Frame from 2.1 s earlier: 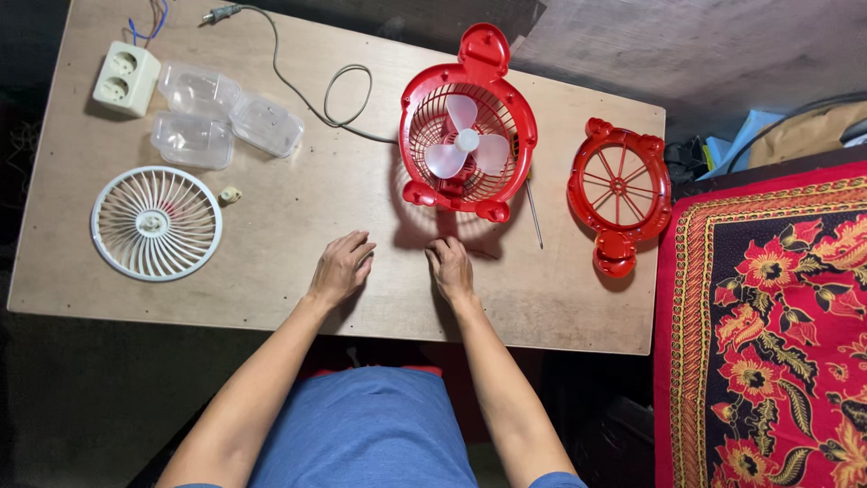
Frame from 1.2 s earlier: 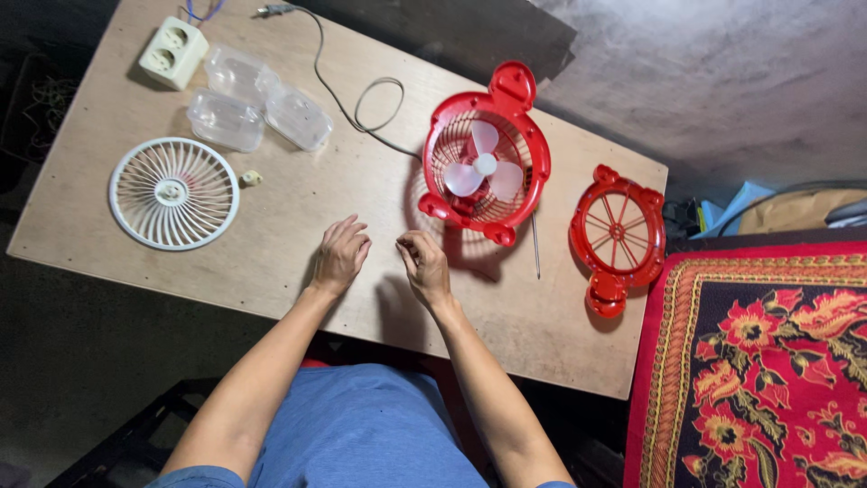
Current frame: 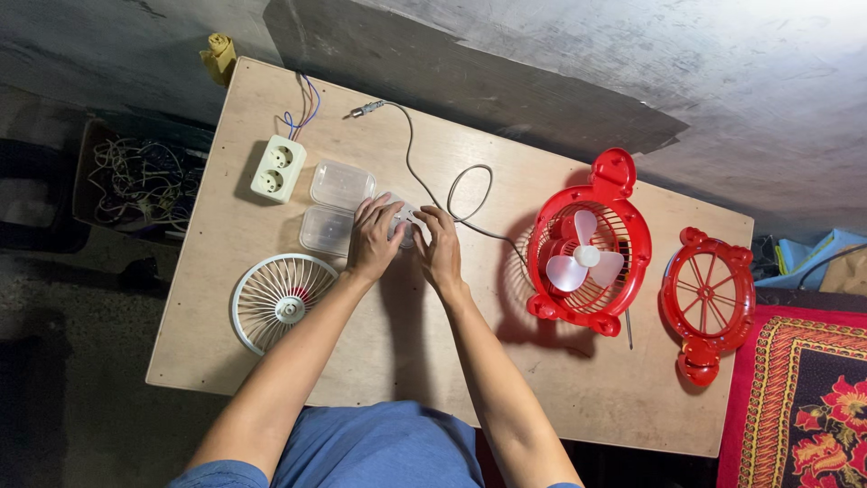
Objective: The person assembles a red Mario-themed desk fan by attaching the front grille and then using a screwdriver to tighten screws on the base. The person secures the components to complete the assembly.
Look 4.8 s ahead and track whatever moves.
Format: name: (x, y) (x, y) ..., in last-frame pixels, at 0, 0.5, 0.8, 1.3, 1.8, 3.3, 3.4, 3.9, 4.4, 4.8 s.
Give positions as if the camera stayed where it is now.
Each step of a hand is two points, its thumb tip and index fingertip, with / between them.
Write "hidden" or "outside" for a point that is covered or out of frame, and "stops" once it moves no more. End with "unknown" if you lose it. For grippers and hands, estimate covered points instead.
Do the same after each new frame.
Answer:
red fan body with blades: (587, 255) (587, 255) (587, 255) (587, 255) (587, 255) (587, 255) (587, 255) (587, 259) (573, 248) (573, 245)
red Mario front grille: (706, 293) (706, 293) (706, 293) (687, 282) (706, 281) (632, 242) (625, 242) (579, 248) (566, 242) (564, 240)
left hand: (402, 223)/(400, 203) (490, 243)/(491, 218) (587, 278)/(597, 255) (679, 298)/(687, 280) (689, 286)/(722, 256) (601, 253)/(603, 250) (591, 249)/(589, 234) (552, 233)/(522, 203) (543, 227)/(515, 200) (543, 225)/(514, 197)
right hand: (415, 228)/(416, 213) (541, 264)/(552, 246) (650, 299)/(660, 289) (645, 305)/(675, 284) (699, 313)/(715, 292) (723, 285)/(768, 268) (729, 287)/(762, 267) (655, 269)/(673, 264) (625, 264)/(632, 254) (622, 255)/(643, 244)

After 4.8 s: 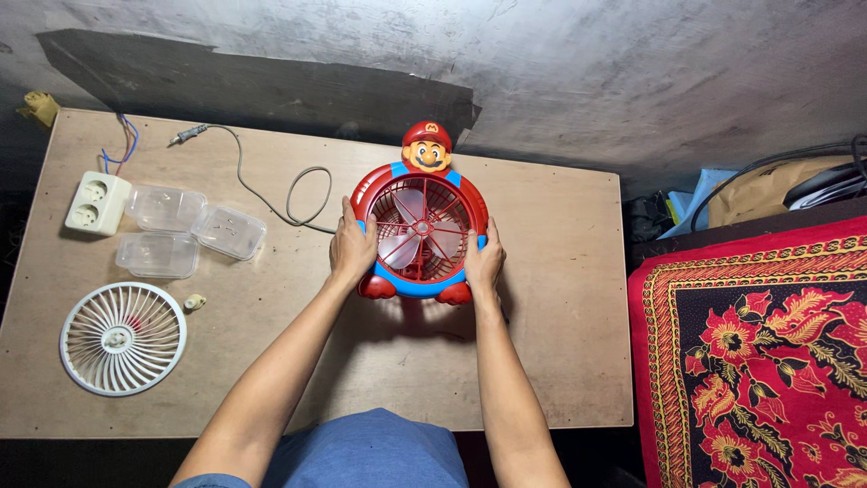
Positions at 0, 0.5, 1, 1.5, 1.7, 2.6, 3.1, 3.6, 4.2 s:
red fan body with blades: (421, 230) (419, 232) (420, 234) (418, 241) (418, 246) (390, 242) (379, 245) (386, 251) (386, 254)
red Mario front grille: (421, 228) (419, 231) (420, 233) (420, 240) (419, 248) (394, 258) (383, 284) (388, 294) (384, 298)
left hand: (373, 217)/(341, 196) (374, 209)/(347, 190) (372, 207)/(351, 187) (369, 216)/(369, 208) (365, 223)/(365, 210) (329, 248)/(324, 210) (312, 277)/(316, 267) (326, 287)/(323, 274) (314, 274)/(321, 267)
right hand: (472, 230)/(493, 214) (476, 221)/(475, 211) (468, 228)/(488, 210) (470, 222)/(487, 205) (466, 223)/(468, 206) (451, 261)/(458, 226) (454, 282)/(440, 266) (463, 278)/(454, 263) (438, 285)/(430, 280)

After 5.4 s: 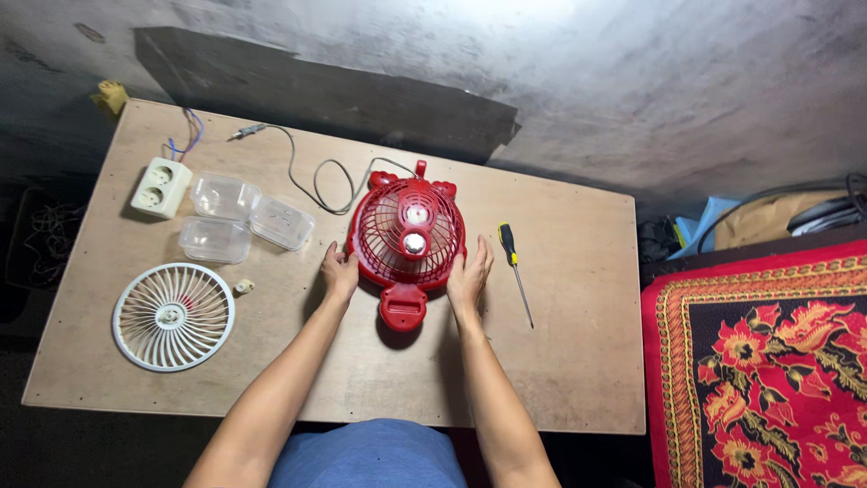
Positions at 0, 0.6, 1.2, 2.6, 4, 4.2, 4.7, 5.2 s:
yellow and black screwdriver: (515, 267) (515, 267) (515, 267) (515, 267) (515, 267) (515, 267) (511, 258) (522, 248)
left hand: (355, 252)/(332, 239) (280, 256)/(261, 238) (270, 252)/(259, 233) (412, 298)/(411, 288) (397, 311)/(388, 292) (399, 310)/(390, 291) (421, 286)/(413, 264) (450, 276)/(445, 253)
right hand: (462, 251)/(485, 233) (290, 232)/(292, 216) (288, 229)/(289, 223) (432, 301)/(429, 297) (411, 332)/(410, 323) (410, 331)/(411, 322) (502, 258)/(516, 240) (518, 246)/(530, 231)

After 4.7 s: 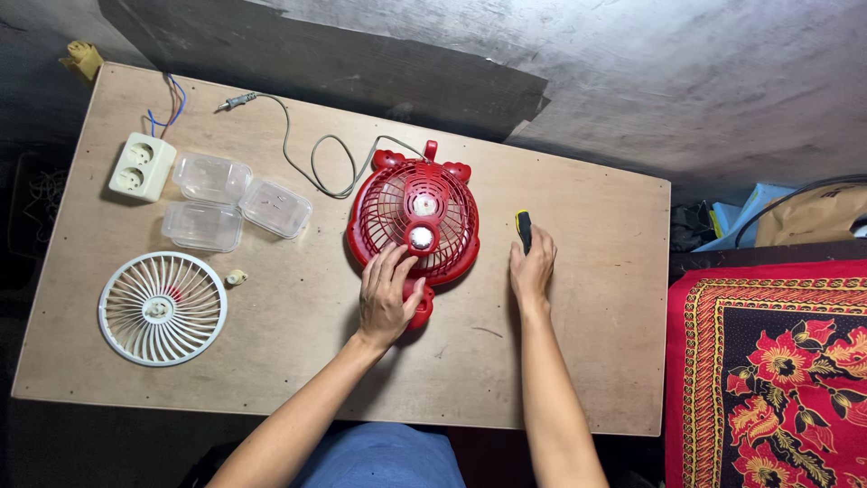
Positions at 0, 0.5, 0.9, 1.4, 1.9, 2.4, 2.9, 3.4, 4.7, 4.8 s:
yellow and black screwdriver: (526, 244) (539, 234) (547, 223) (469, 280) (437, 304) (443, 300) (436, 296) (415, 300) (410, 304) (416, 296)
left hand: (421, 280)/(412, 256) (453, 273)/(449, 248) (484, 265)/(492, 266) (409, 315)/(404, 280) (391, 328)/(390, 301) (392, 325)/(391, 299) (392, 326)/(399, 304) (401, 314)/(406, 306) (409, 313)/(431, 292) (411, 315)/(434, 279)
right hand: (515, 244)/(533, 225) (534, 232)/(550, 215) (568, 231)/(582, 204) (466, 280)/(481, 261) (426, 306)/(435, 296) (430, 302)/(442, 288) (423, 302)/(436, 288) (393, 337)/(408, 287) (408, 336)/(403, 324) (411, 326)/(413, 315)

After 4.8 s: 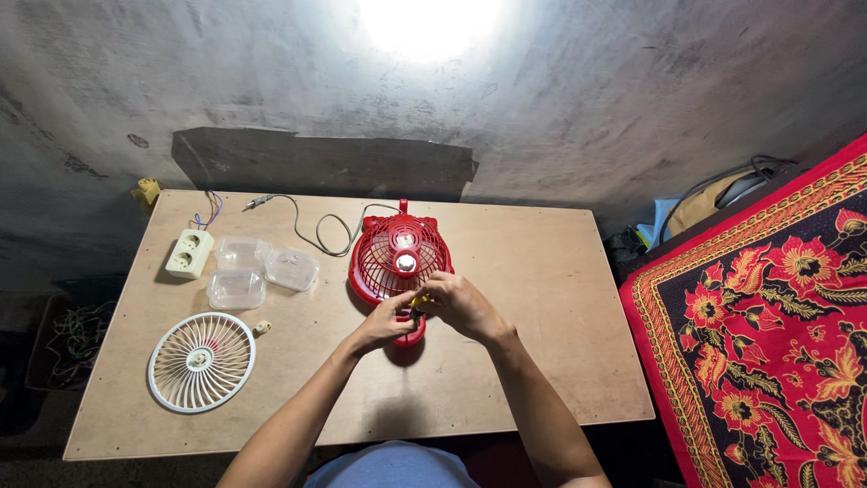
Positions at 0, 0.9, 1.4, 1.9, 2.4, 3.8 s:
left hand: (418, 323)/(430, 296) (414, 317)/(420, 298) (432, 316)/(415, 289) (418, 318)/(428, 298) (432, 321)/(412, 289) (419, 313)/(419, 301)
right hand: (419, 307)/(419, 299) (418, 311)/(404, 293) (408, 302)/(430, 296) (419, 309)/(407, 291) (413, 304)/(426, 294) (416, 306)/(411, 276)

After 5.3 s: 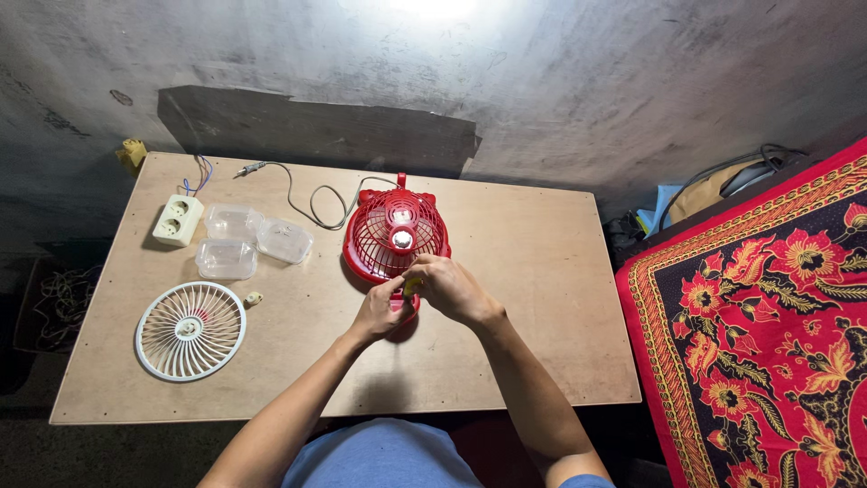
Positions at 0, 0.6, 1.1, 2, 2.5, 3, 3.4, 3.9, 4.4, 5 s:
left hand: (418, 298)/(413, 285) (415, 293)/(408, 279) (418, 298)/(412, 269) (412, 297)/(412, 283) (414, 295)/(399, 282) (416, 295)/(406, 273) (417, 298)/(397, 275) (413, 294)/(408, 282) (421, 301)/(400, 273) (417, 295)/(412, 280)
right hand: (409, 287)/(407, 279) (400, 279)/(423, 272) (409, 288)/(407, 276) (409, 292)/(396, 268) (400, 286)/(419, 274) (406, 285)/(399, 273) (395, 286)/(419, 277) (406, 297)/(391, 272) (396, 283)/(413, 272) (405, 289)/(400, 274)

